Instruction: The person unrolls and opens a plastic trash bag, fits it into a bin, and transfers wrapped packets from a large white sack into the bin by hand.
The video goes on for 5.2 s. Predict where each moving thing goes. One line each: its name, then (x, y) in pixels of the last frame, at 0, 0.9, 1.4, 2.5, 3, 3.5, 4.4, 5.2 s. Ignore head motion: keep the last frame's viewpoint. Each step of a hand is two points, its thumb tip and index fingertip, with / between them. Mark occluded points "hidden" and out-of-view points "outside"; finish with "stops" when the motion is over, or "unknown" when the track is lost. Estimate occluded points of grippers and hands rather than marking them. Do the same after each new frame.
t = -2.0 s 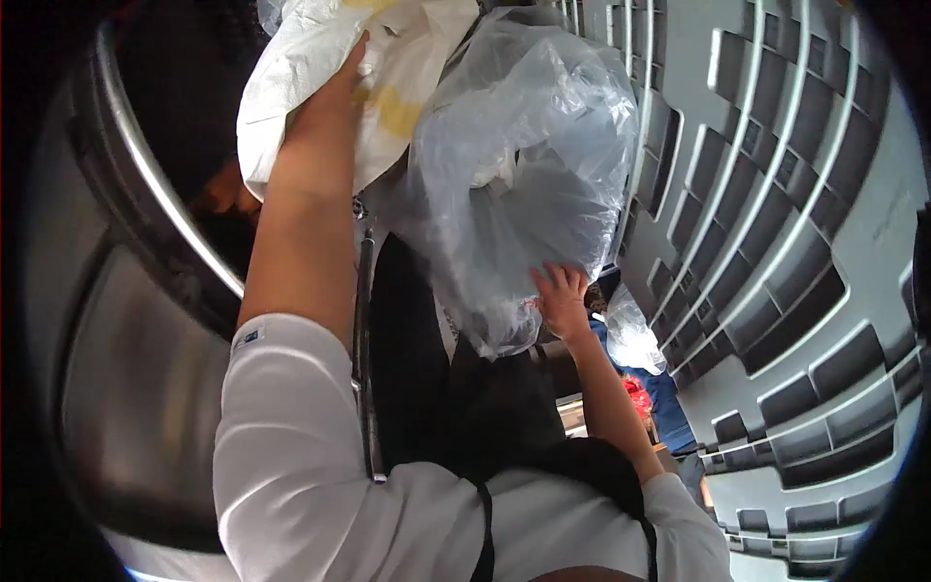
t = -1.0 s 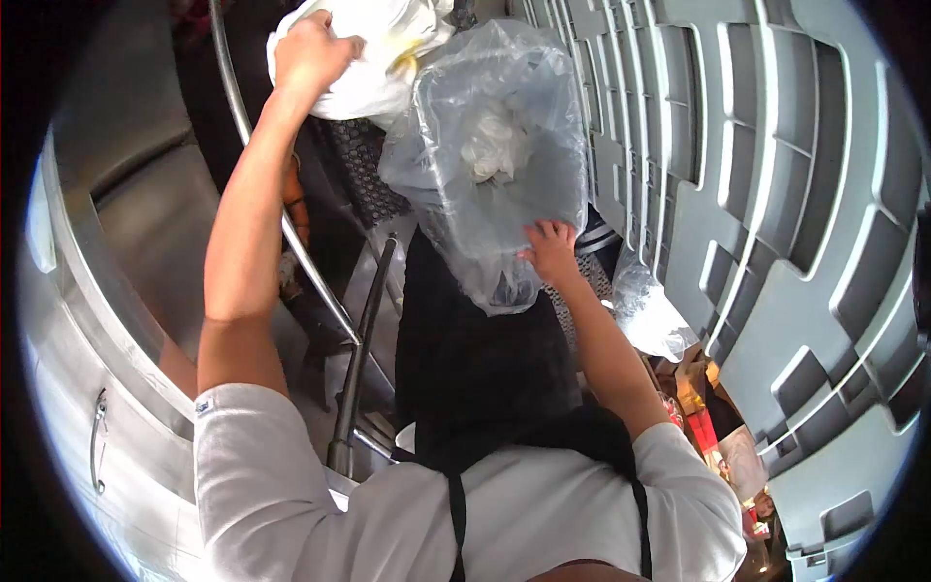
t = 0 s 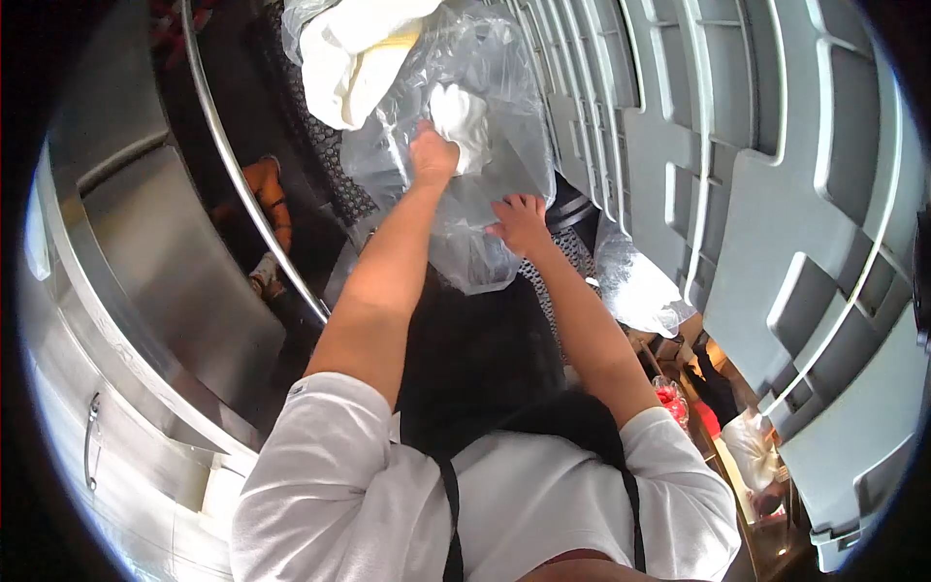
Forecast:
large white woven sack with yellow stripes: (356, 55) (346, 42) (269, 100) (287, 60) (264, 39) (362, 47) (337, 74) (338, 49)
left hand: (453, 144)/(437, 133) (300, 24)/(294, 22) (152, 94)/(169, 78) outside (300, 13)/outside (382, 15)/(385, 7) (308, 9)/(314, 9) (328, 7)/(340, 0)
right hand: (491, 231)/(496, 207) (423, 173)/(441, 135) (286, 200)/(299, 182) (326, 167)/(337, 142) (341, 49)/(376, 19) outside (315, 161)/(324, 133) (378, 19)/outside

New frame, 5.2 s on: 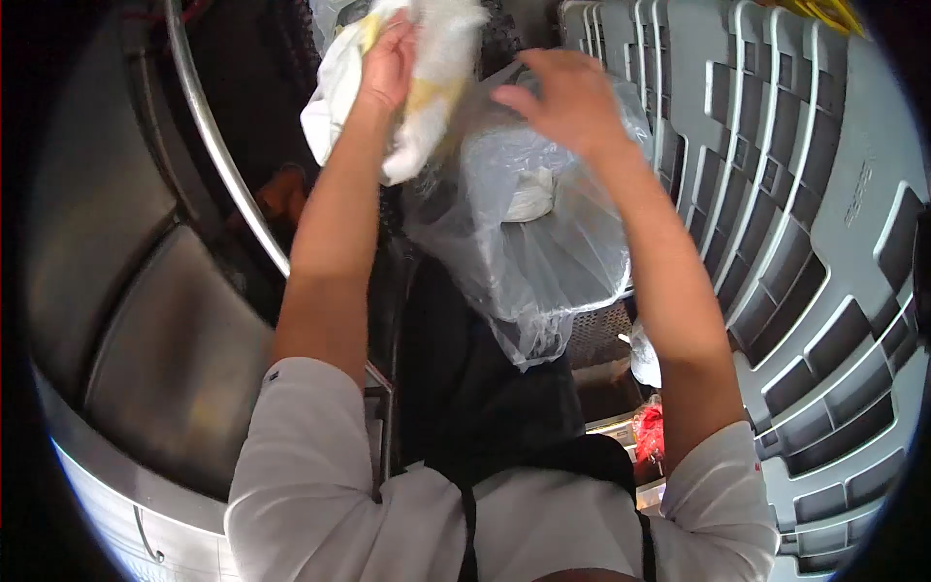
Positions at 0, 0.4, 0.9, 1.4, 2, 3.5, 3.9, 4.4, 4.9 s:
large white woven sack with yellow stripes: (407, 84) (412, 76) (417, 82) (420, 38) (411, 78) (392, 93) (378, 164) (378, 164) (352, 107)
white wrapped packet: hidden hidden hidden hidden hidden (414, 109) (470, 202) (535, 197) (535, 197)
left hand: (398, 24)/(415, 15) (384, 68)/(401, 67) (423, 85)/(427, 94) (352, 2)/(355, 4) (404, 58)/(394, 65) (435, 118)/(407, 119) (498, 239)/(398, 203) (475, 128)/(472, 125) (419, 75)/(414, 77)
right hand: (498, 97)/(525, 55) (553, 133)/(563, 100) (557, 141)/(568, 116) (559, 136)/(568, 112) (561, 135)/(568, 112) (555, 136)/(573, 119) (538, 135)/(573, 118) (538, 135)/(572, 114) (561, 138)/(570, 115)

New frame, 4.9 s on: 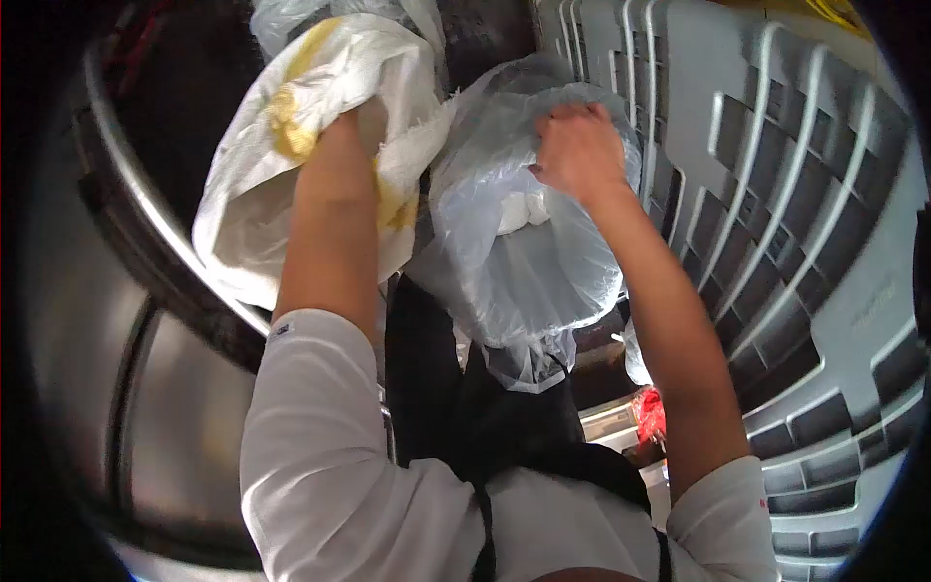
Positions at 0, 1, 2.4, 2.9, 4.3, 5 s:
large white woven sack with yellow stripes: (313, 138) (322, 167) (331, 281) (331, 281) (331, 281) (383, 181)
white wrapped packet: hidden hidden (297, 182) (342, 286) (521, 201) (521, 201)
left hand: (381, 91)/(377, 93) (395, 118)/(385, 113) (315, 307)/(286, 318) outside (385, 422)/(342, 393) (371, 134)/(365, 128)
right hand: (541, 168)/(550, 139) (548, 163)/(549, 136) (512, 209)/(569, 139) (534, 400)/(572, 365) (576, 342)/(572, 322) (436, 240)/(453, 201)

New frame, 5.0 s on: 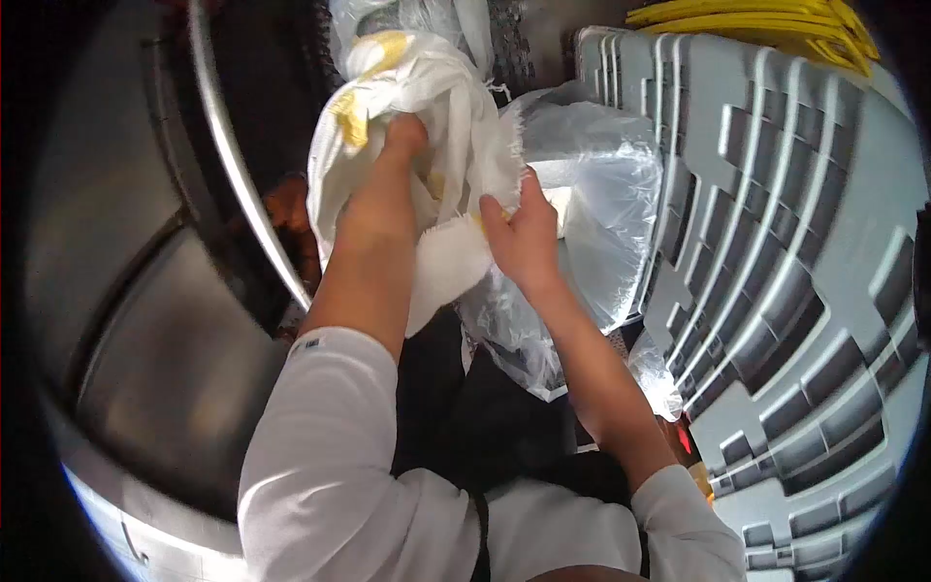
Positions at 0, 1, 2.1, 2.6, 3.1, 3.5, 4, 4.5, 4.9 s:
large white woven sack with yellow stripes: (429, 167) (441, 201) hidden (459, 359) (413, 169) (419, 183) (419, 196) (416, 212) (419, 211)
white wrapped packet: hidden hidden (536, 182) (555, 219) stops
left hand: (418, 132)/(412, 127) (422, 137)/(420, 140) (593, 517)/(589, 547) (571, 390)/(557, 352) (411, 167)/(413, 171) (404, 95)/(401, 87) (398, 90)/(396, 84) (397, 93)/(396, 88) (402, 98)/(400, 94)
right hand: (488, 201)/(506, 174) (501, 204)/(512, 184) (589, 393)/(603, 371) (604, 400)/(616, 382) (515, 254)/(515, 259) (474, 226)/(478, 237) (482, 230)/(482, 233) (487, 241)/(486, 243) (486, 254)/(486, 253)

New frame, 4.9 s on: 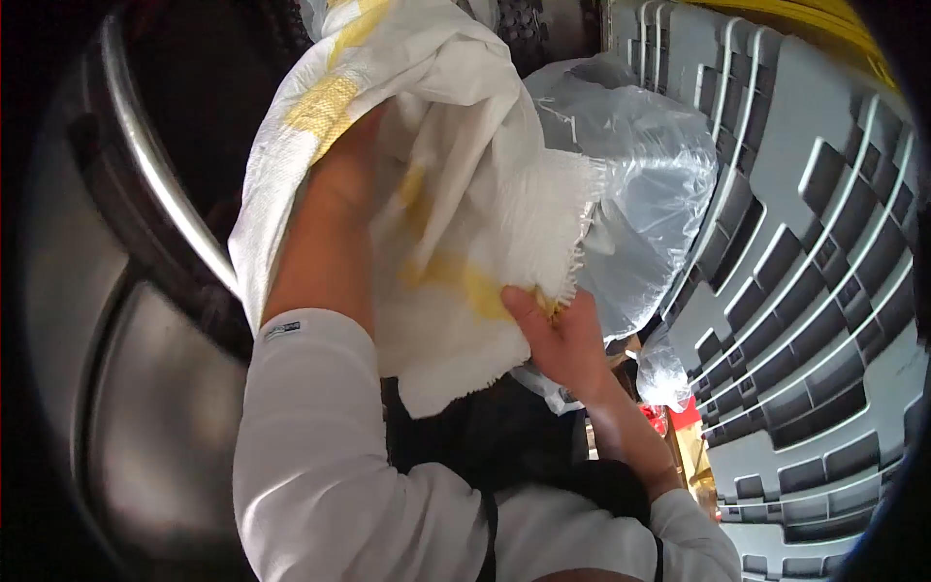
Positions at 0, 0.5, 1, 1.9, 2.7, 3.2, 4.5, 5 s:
large white woven sack with yellow stripes: (415, 196) (406, 144) (406, 144) (406, 144) (406, 144) (406, 144) (435, 134) (457, 122)
white wrapped packet: hidden (394, 127) (431, 320) (613, 372) (576, 410) (561, 353) hidden hidden
left hand: (388, 67)/(386, 62) (410, 183)/(402, 175) (526, 572)/outside (629, 543)/(640, 547) outside outside (123, 433)/(103, 301) (479, 179)/(501, 86)
right hand: (509, 299)/(507, 292) (556, 414)/(563, 383) (593, 462)/(603, 442) (634, 496)/(683, 481) (613, 393)/(620, 380) (639, 407)/(637, 395) (610, 166)/(599, 120) (663, 163)/(638, 122)

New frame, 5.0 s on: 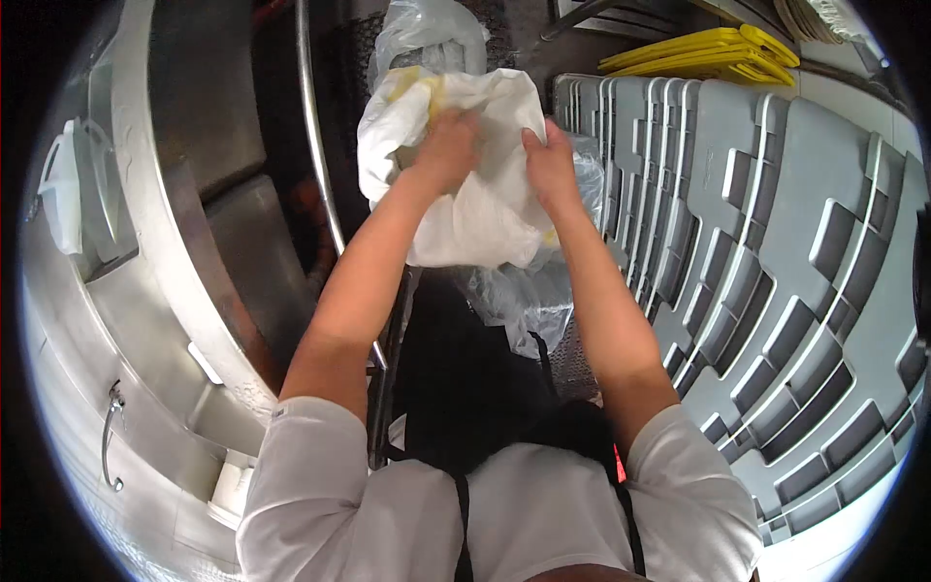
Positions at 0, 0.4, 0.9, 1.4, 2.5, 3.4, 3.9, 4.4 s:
large white woven sack with yellow stripes: (458, 167) (445, 137) (445, 117) (414, 130) (417, 136) (398, 170) (403, 166) (417, 151)
left hand: (467, 146)/(477, 115) (472, 105)/(471, 65) (413, 79)/(434, 81) (380, 33)/(392, 36) (392, 108)/(393, 99) (402, 118)/(403, 121) (402, 121)/(396, 115) (416, 102)/(404, 106)
right hand: (525, 130)/(520, 122) (507, 120)/(501, 106) (456, 47)/(455, 28) (392, 203)/(411, 189) (453, 154)/(454, 155) (514, 125)/(540, 110) (516, 125)/(536, 112) (515, 126)/(534, 114)

